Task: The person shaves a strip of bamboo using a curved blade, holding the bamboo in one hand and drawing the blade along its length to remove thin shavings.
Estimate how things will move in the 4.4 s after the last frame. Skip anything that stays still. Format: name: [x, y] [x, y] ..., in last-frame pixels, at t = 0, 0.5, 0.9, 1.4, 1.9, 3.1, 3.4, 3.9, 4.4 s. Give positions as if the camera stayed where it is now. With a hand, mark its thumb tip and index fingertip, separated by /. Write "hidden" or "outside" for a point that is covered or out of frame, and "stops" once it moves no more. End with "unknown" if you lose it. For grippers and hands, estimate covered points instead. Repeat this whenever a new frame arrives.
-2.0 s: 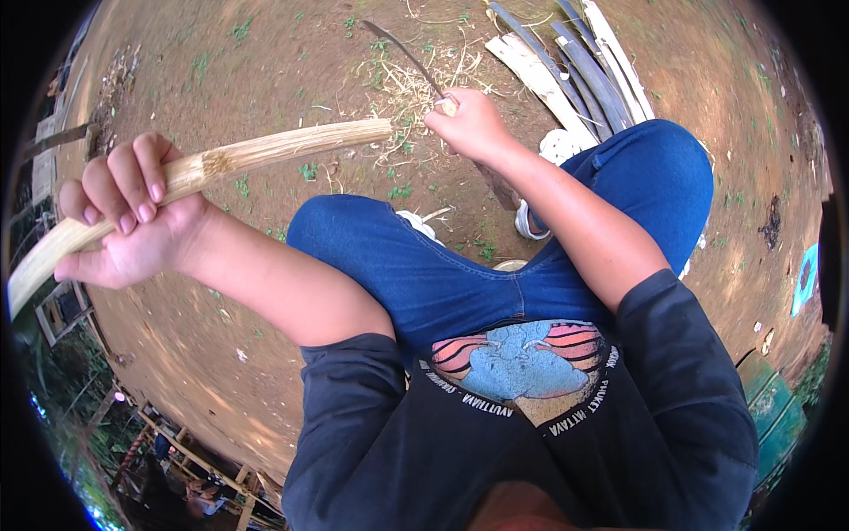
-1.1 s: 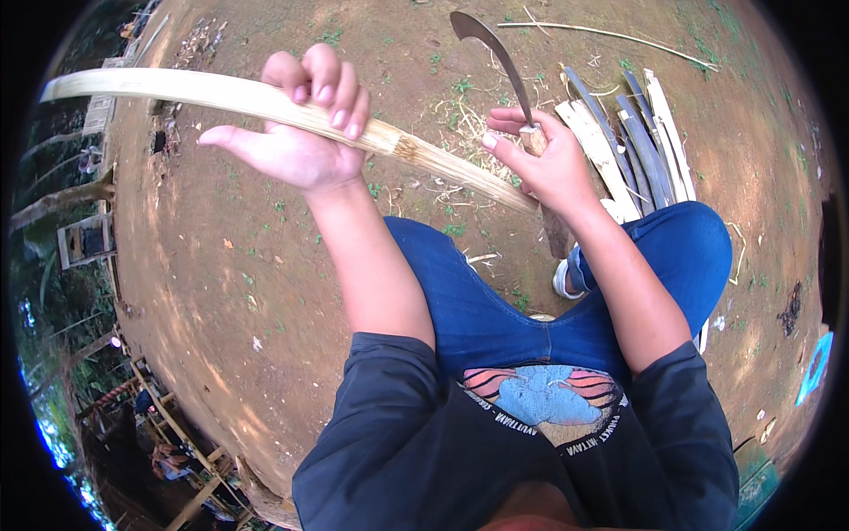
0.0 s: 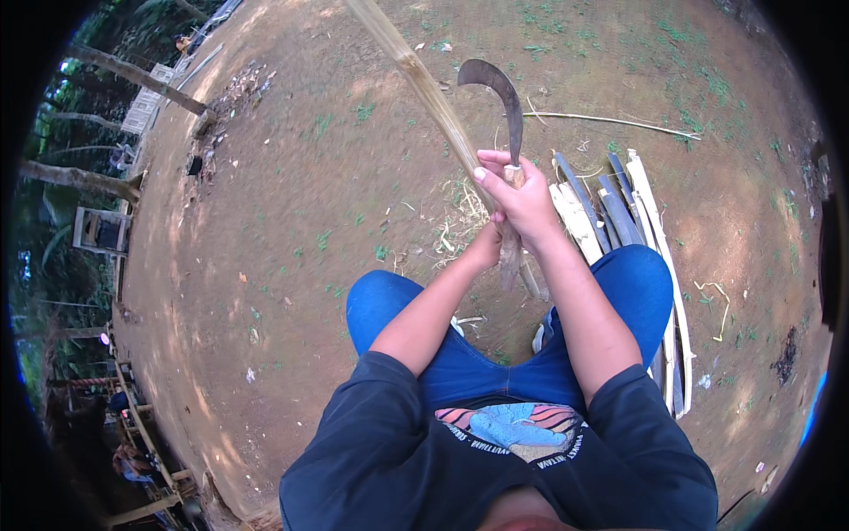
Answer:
curved sickle with wooden handle: [513, 165] [511, 177] [504, 187] [593, 152] [643, 174] [716, 239] [676, 340] [670, 338] [687, 213]
bamboo strip with pale inner face: [471, 162] [462, 159] [450, 159] [340, 100] [368, 229] [334, 256] [336, 230] stops
bamboo strip with dark skin and knobby end: hidden hidden hidden hidden hidden hidden hidden [665, 311] [643, 144]
left hand: [518, 224]/[526, 216] [508, 227]/[519, 225] [503, 242]/[511, 235] [369, 140]/[366, 159] [366, 265]/[361, 274] [335, 281]/[344, 280] [346, 204]/[354, 197] [457, 249]/[457, 246] [572, 119]/[550, 95]
right hand: [479, 174]/[483, 159] [476, 182]/[486, 180] [470, 196]/[482, 193] [572, 143]/[567, 138] [633, 160]/[636, 182] [701, 232]/[702, 245] [666, 333]/[670, 337] [665, 343]/[671, 340] [670, 220]/[676, 206]

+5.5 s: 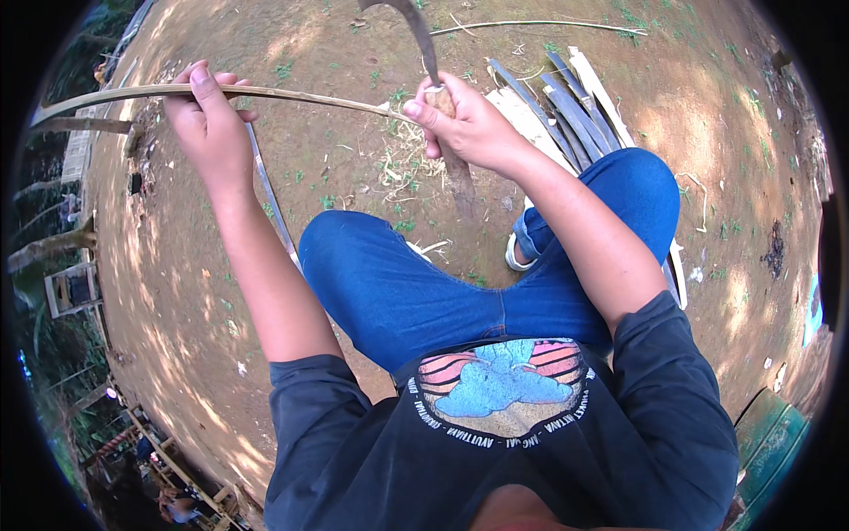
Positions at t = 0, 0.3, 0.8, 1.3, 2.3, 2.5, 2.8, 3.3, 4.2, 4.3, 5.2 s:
curved sickle with wooden handle: [435, 86] [416, 142] [423, 165] [428, 158] [372, 163] [433, 164] [401, 172] [441, 183] [359, 164] [390, 172] [384, 165]
bamboo strip with dark skin and knobby end: [285, 94] [291, 92] [295, 82] [309, 70] [334, 91] [342, 85] [334, 90] [328, 93] [333, 92] [331, 90] [273, 92]
left hand: [198, 71]/[204, 66] [198, 55]/[217, 54] [218, 22]/[204, 34] [207, 19]/[228, 22] [219, 13]/[215, 31] [231, 5]/[229, 20] [228, 16]/[223, 31] [220, 18]/[200, 32] [210, 22]/[205, 36] [210, 21]/[206, 33] [158, 77]/[211, 60]
right hand: [406, 107]/[418, 112] [397, 167]/[413, 162] [397, 179]/[415, 186] [405, 171]/[418, 180] [372, 180]/[380, 182] [419, 182]/[424, 182] [392, 185]/[398, 184] [434, 196]/[440, 198] [359, 182]/[367, 180] [385, 190]/[391, 187] [363, 176]/[384, 183]

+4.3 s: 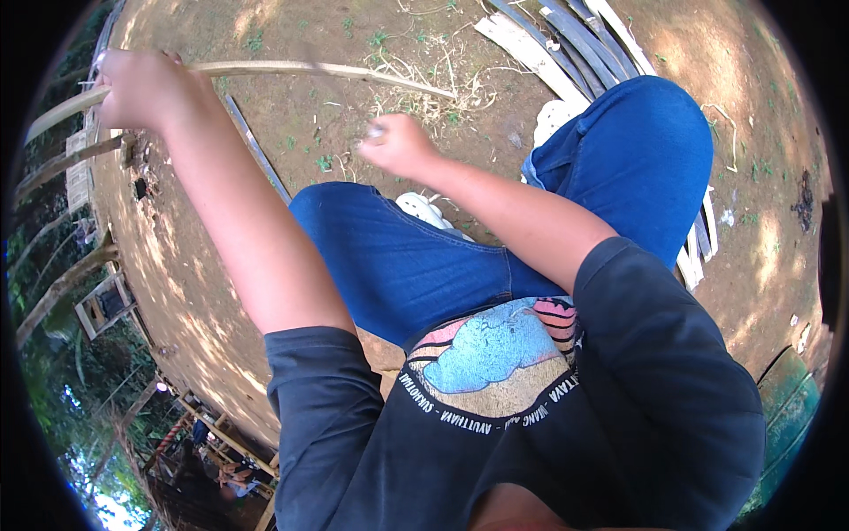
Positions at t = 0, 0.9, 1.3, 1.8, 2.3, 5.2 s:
curved sickle with wooden handle: [371, 129] [355, 127] [345, 158] [266, 190] [297, 173] [270, 171]
bamboo strip with dark skin and knobby end: [272, 66] [192, 104] [182, 132] [207, 132] [219, 118] [238, 101]
left hand: [117, 62]/[122, 70] [80, 148]/[128, 98] unknown
right hand: [367, 149]/[376, 144] [334, 145]/[360, 145] [326, 174]/[348, 168] [267, 201]/[284, 197] [306, 190]/[318, 183] [279, 200]/[283, 184]

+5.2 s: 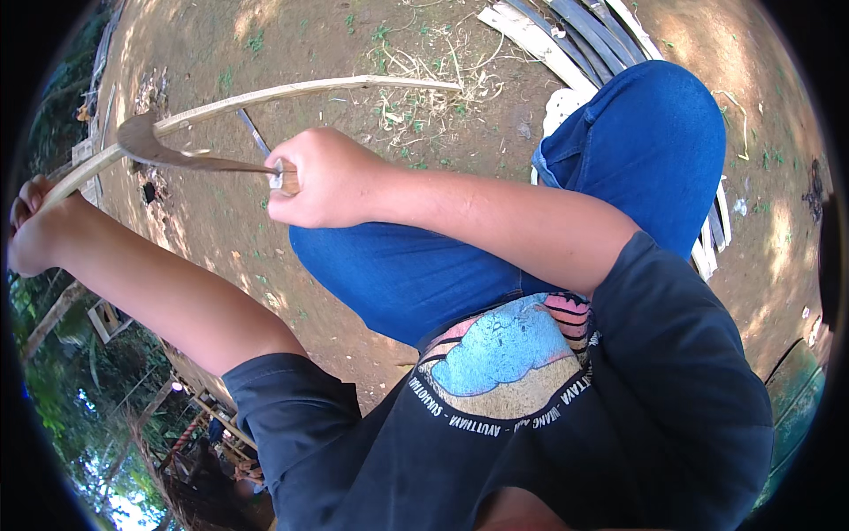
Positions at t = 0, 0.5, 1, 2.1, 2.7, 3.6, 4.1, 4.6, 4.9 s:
curved sickle with wooden handle: [273, 171] [294, 156] [412, 118] [373, 95] [394, 113] [401, 117] [436, 114] [386, 117] [401, 115]
bamboo strip with dark skin and knobby end: [239, 102] [239, 101] [239, 99] [217, 71] [231, 92] [241, 99] [236, 93] [233, 95] [225, 92]
right hand: [283, 200]/[288, 184] [295, 187]/[304, 176] [405, 135]/[415, 137] [358, 111]/[382, 113] [386, 125]/[394, 126] [397, 129]/[406, 130] [424, 127]/[433, 127] [384, 133]/[395, 134] [394, 126]/[402, 123]

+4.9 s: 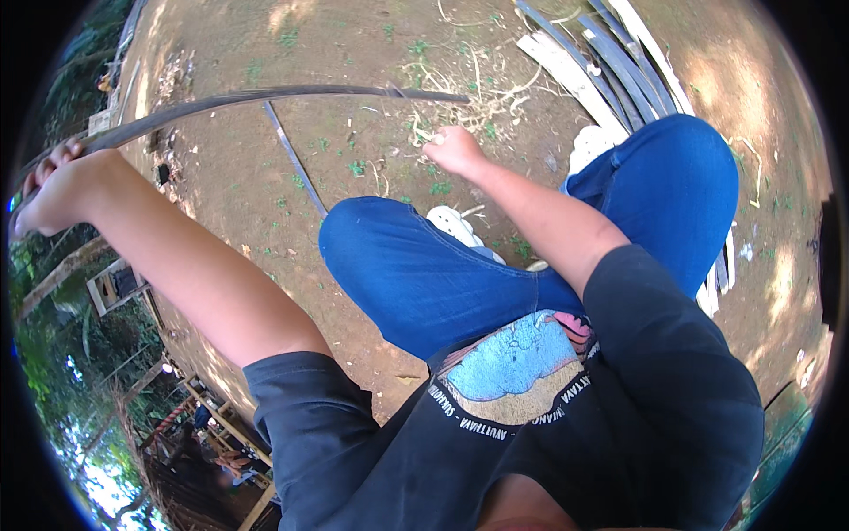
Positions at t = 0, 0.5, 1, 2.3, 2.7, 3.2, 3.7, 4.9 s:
curved sickle with wooden handle: [432, 137] [465, 137] [459, 139] [417, 147] [451, 147] [448, 147] [475, 149] [442, 8]
bamboo strip with dark skin and knobby end: [265, 93] [228, 122] [223, 123] [275, 120] [281, 112] [281, 117] [280, 136] [180, 127]
right hand: [425, 147]/[432, 144] [451, 149]/[460, 148] [442, 152]/[451, 153] [401, 159]/[414, 164] [429, 157]/[436, 160] [432, 161]/[438, 160] [465, 158]/[474, 155] [420, 12]/[438, 34]

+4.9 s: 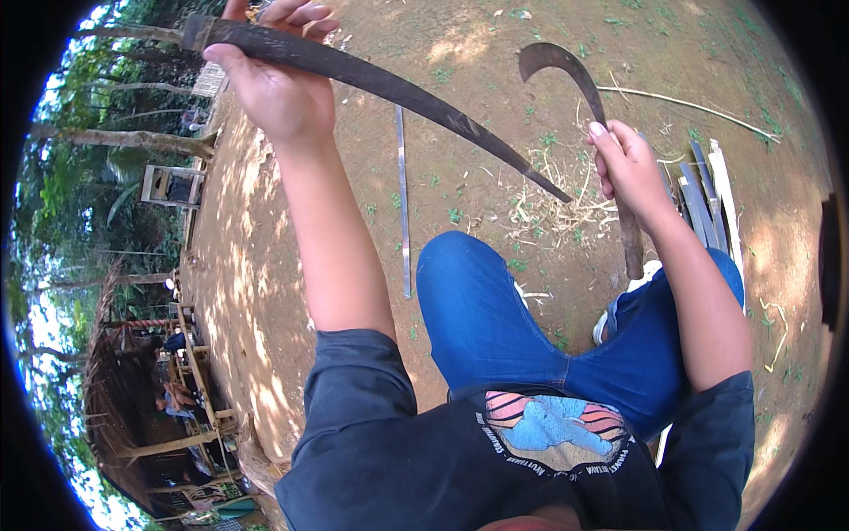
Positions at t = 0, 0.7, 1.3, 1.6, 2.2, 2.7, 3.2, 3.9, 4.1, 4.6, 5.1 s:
curved sickle with wooden handle: [604, 129] [612, 130] [613, 134] [582, 112] [655, 68] [683, 105] [694, 107] [577, 147] [583, 151] [652, 132] [613, 134]
bamboo strip with dark skin and knobby end: [418, 101] [405, 71] [404, 92] [456, 66] [614, 79] [557, 124] [415, 141] [430, 101] [444, 120] [524, 100] [484, 75]
tangle of bamboo shavings: [564, 206] [564, 206] [564, 206] [564, 206] [564, 206] [376, 260] [292, 284] [187, 110] [212, 122] [277, 184] hidden
left hand: [198, 62]/outside [218, 14]/outside [193, 103]/outside [216, 74]/outside [586, 224]/[586, 228] [563, 152]/[543, 118] [436, 130]/[441, 119] [287, 133]/[326, 88] [233, 136]/[271, 89] [274, 185]/[280, 188] [383, 134]/[393, 121]
right hand: [591, 126]/[592, 145] [597, 125]/[600, 140] [593, 131]/[599, 144] [538, 133]/[562, 119] [621, 48]/[633, 63] [665, 72]/[668, 85] [656, 77]/[671, 94] [559, 173]/[571, 158] [574, 179]/[582, 164] [642, 159]/[650, 146] [601, 162]/[609, 150]

